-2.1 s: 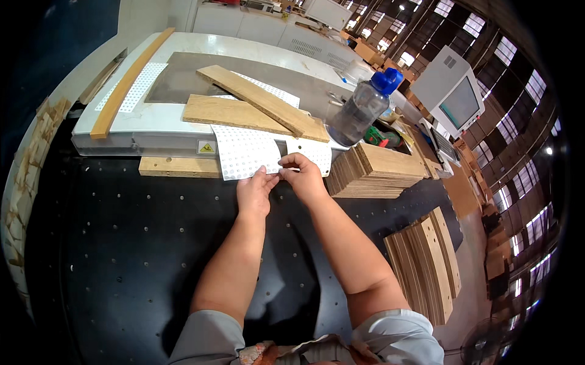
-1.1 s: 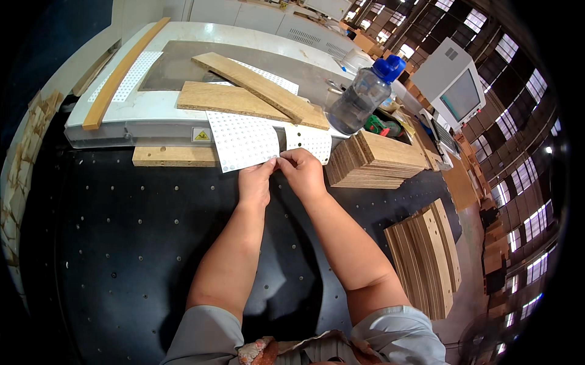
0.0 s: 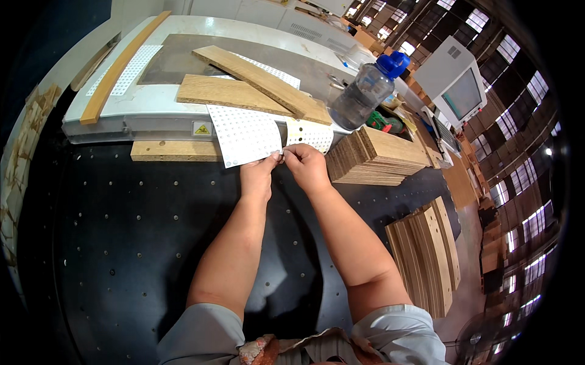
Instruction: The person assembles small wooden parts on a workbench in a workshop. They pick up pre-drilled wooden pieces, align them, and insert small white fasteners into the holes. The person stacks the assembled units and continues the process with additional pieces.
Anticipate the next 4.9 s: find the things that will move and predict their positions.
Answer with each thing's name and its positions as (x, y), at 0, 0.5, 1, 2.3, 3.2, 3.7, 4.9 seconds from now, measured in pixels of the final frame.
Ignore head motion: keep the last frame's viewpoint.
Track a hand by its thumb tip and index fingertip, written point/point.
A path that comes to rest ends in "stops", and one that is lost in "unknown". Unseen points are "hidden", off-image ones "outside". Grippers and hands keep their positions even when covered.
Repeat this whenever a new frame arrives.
white sheet of dot stickers: (246, 136) (254, 138) (329, 168) (329, 168) (329, 168) (329, 168) (245, 135)
small white round sticker: (282, 153) (291, 159) (441, 307) (436, 305) hidden hidden hidden
left hand: (276, 153)/(271, 141) (276, 155)/(273, 145) (274, 175)/(273, 175) (405, 278)/(435, 261) (404, 281)/(431, 263) (267, 188)/(256, 177) (273, 156)/(275, 151)
right hand: (286, 153)/(285, 152) (296, 155)/(293, 158) (442, 310)/(441, 308) (430, 309)/(437, 309) (425, 327)/(440, 321) (383, 309)/(392, 304) (280, 156)/(280, 151)

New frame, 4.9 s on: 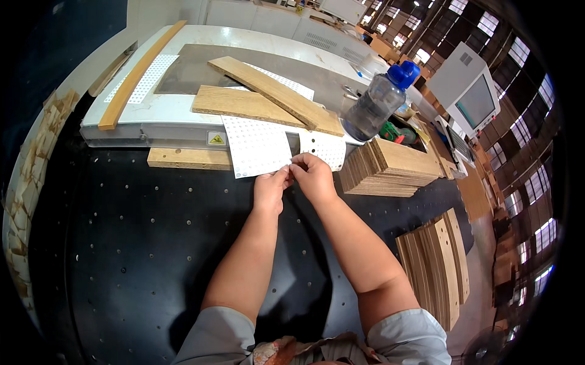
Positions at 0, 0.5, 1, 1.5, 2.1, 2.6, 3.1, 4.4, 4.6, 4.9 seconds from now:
small white round sticker: hidden hidden (282, 163) (281, 162) (283, 159) (309, 180) (441, 345) (446, 322) hidden hidden
left hand: (286, 166)/(288, 162) (284, 165)/(288, 161) (279, 161)/(282, 156) (279, 161)/(282, 159) (280, 161)/(282, 158) (288, 169)/(289, 166) (402, 265)/(412, 256) (413, 295)/(445, 281) stops
right hand: (293, 167)/(293, 162) (290, 166)/(292, 162) (286, 164)/(287, 160) (285, 165)/(286, 163) (287, 164)/(288, 161) (314, 176)/(310, 181) (439, 346)/(439, 344) (438, 327)/(446, 324) (434, 329)/(446, 324) (428, 331)/(445, 323)

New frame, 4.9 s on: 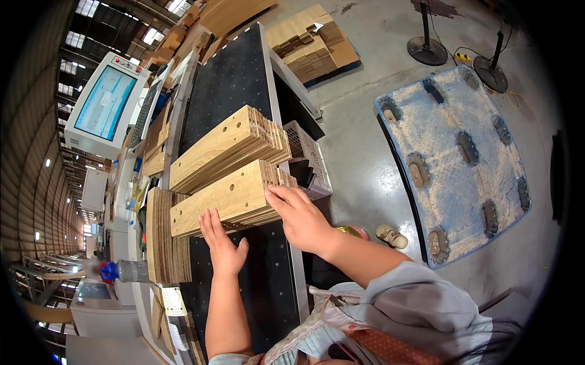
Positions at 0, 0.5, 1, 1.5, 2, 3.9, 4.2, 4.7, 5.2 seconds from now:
plain curved wooden board: hidden hidden hidden hidden hidden hidden hidden (220, 322) (233, 352)
plain curved wooden board: (152, 235) (152, 235) (152, 235) (152, 235) (152, 235) (152, 235) (152, 236) (208, 323) (222, 358)
left hand: (241, 241)/(213, 210) (241, 240)/(213, 209) (232, 283)/(214, 273) (232, 326)/(223, 321) outside (172, 262)/(153, 255) (172, 273)/(151, 263) outside/(226, 352) outside
right hand: (287, 215)/(269, 192) (288, 211)/(273, 182) (276, 298)/(266, 295) (228, 288)/(223, 287) (239, 288)/(235, 289) (231, 290)/(229, 290) (234, 292)/(230, 291) (217, 300)/(205, 289) (208, 339)/(199, 328)

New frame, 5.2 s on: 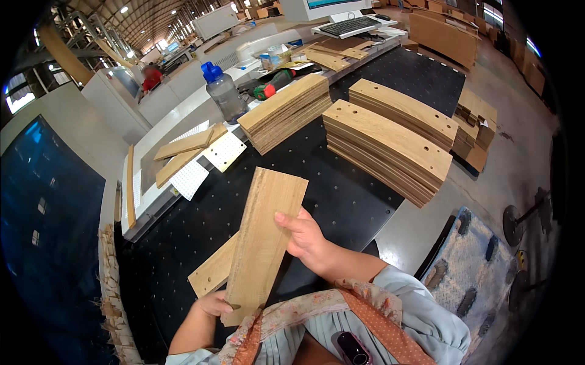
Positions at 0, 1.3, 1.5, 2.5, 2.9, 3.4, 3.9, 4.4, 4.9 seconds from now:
plain curved wooden board: (259, 245) (176, 244) (193, 239) (204, 243) (208, 247) (207, 238) (207, 234) (214, 238) (219, 239)
plain curved wooden board: (264, 243) (178, 238) (205, 226) (238, 205) (230, 205) (235, 198) (241, 197) (258, 194) (274, 203)
left hand: (229, 312)/(249, 295) (167, 252)/(186, 218) (204, 255)/(219, 222) (186, 254)/(210, 225) (176, 245)/(205, 219) (182, 243)/(204, 218) (193, 246)/(212, 222) (186, 243)/(220, 225) (209, 230)/(218, 224)
right hand: (278, 214)/(271, 196) (252, 259)/(250, 223) (247, 279)/(234, 236) (280, 234)/(246, 235) (267, 213)/(234, 220) (274, 218)/(249, 224) (285, 222)/(257, 226) (295, 226)/(259, 223) (295, 236)/(277, 214)

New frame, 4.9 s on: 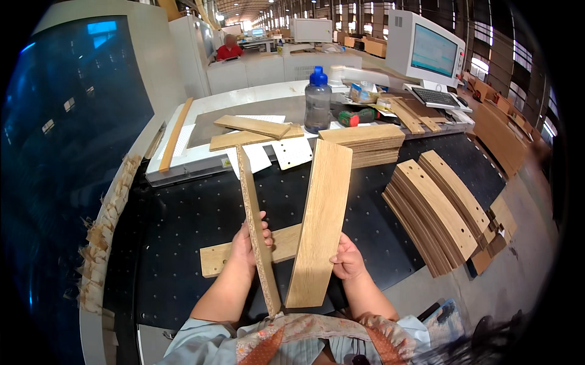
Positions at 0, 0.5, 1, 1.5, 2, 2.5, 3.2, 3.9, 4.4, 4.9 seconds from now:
plain curved wooden board: (256, 230) (243, 235) (182, 247) (180, 244) (175, 248) (182, 251) (202, 248) (231, 237) (224, 240) (216, 240)
plain curved wooden board: (323, 222) (326, 230) (218, 207) (225, 127) stops
plain curved wooden board: (362, 133) (362, 133) (362, 133) (362, 133) (362, 133) (360, 137) (362, 135) (332, 179) (325, 187) (245, 184)
left hand: (251, 217)/(262, 216) (230, 223)/(236, 220) (173, 240)/(178, 233) (174, 243)/(175, 236) (167, 245)/(173, 235) (172, 247)/(175, 237) (189, 244)/(187, 233) (209, 233)/(213, 222) (200, 233)/(208, 223) (196, 239)/(201, 228)
right hand: (333, 258)/(326, 232) (337, 247)/(330, 233) (234, 221)/(231, 211) (203, 176)/(205, 172) (341, 167)/(342, 168) (339, 145)/(341, 150) (352, 164)/(351, 158) (348, 219)/(316, 244) (339, 226)/(311, 245) (261, 203)/(258, 207)

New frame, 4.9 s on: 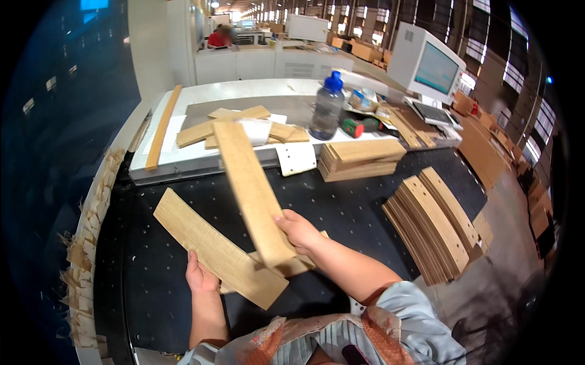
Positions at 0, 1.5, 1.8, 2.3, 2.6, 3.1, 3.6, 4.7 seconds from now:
plain curved wooden board: (216, 251) (197, 255) (199, 251) (202, 250) (207, 251) (226, 254) (221, 253) (203, 253)
plain curved wooden board: (252, 192) (211, 128) stops
plain curved wooden board: (367, 150) (378, 159) (424, 188) (402, 201) (385, 197) (319, 201) (282, 210) (227, 240)
left hand: (193, 251)/(197, 238) (173, 254)/(182, 244) (175, 251)/(184, 241) (176, 247)/(186, 237) (181, 249)/(192, 236) (194, 251)/(206, 237) (180, 252)/(197, 235) (196, 254)/(203, 235)
right hand: (272, 215)/(267, 218) (368, 183)/(368, 175) (403, 227)/(379, 224) (386, 241)/(360, 248) (374, 244)/(349, 257) (343, 240)/(314, 261) (321, 232)/(296, 259) (283, 259)/(287, 260)

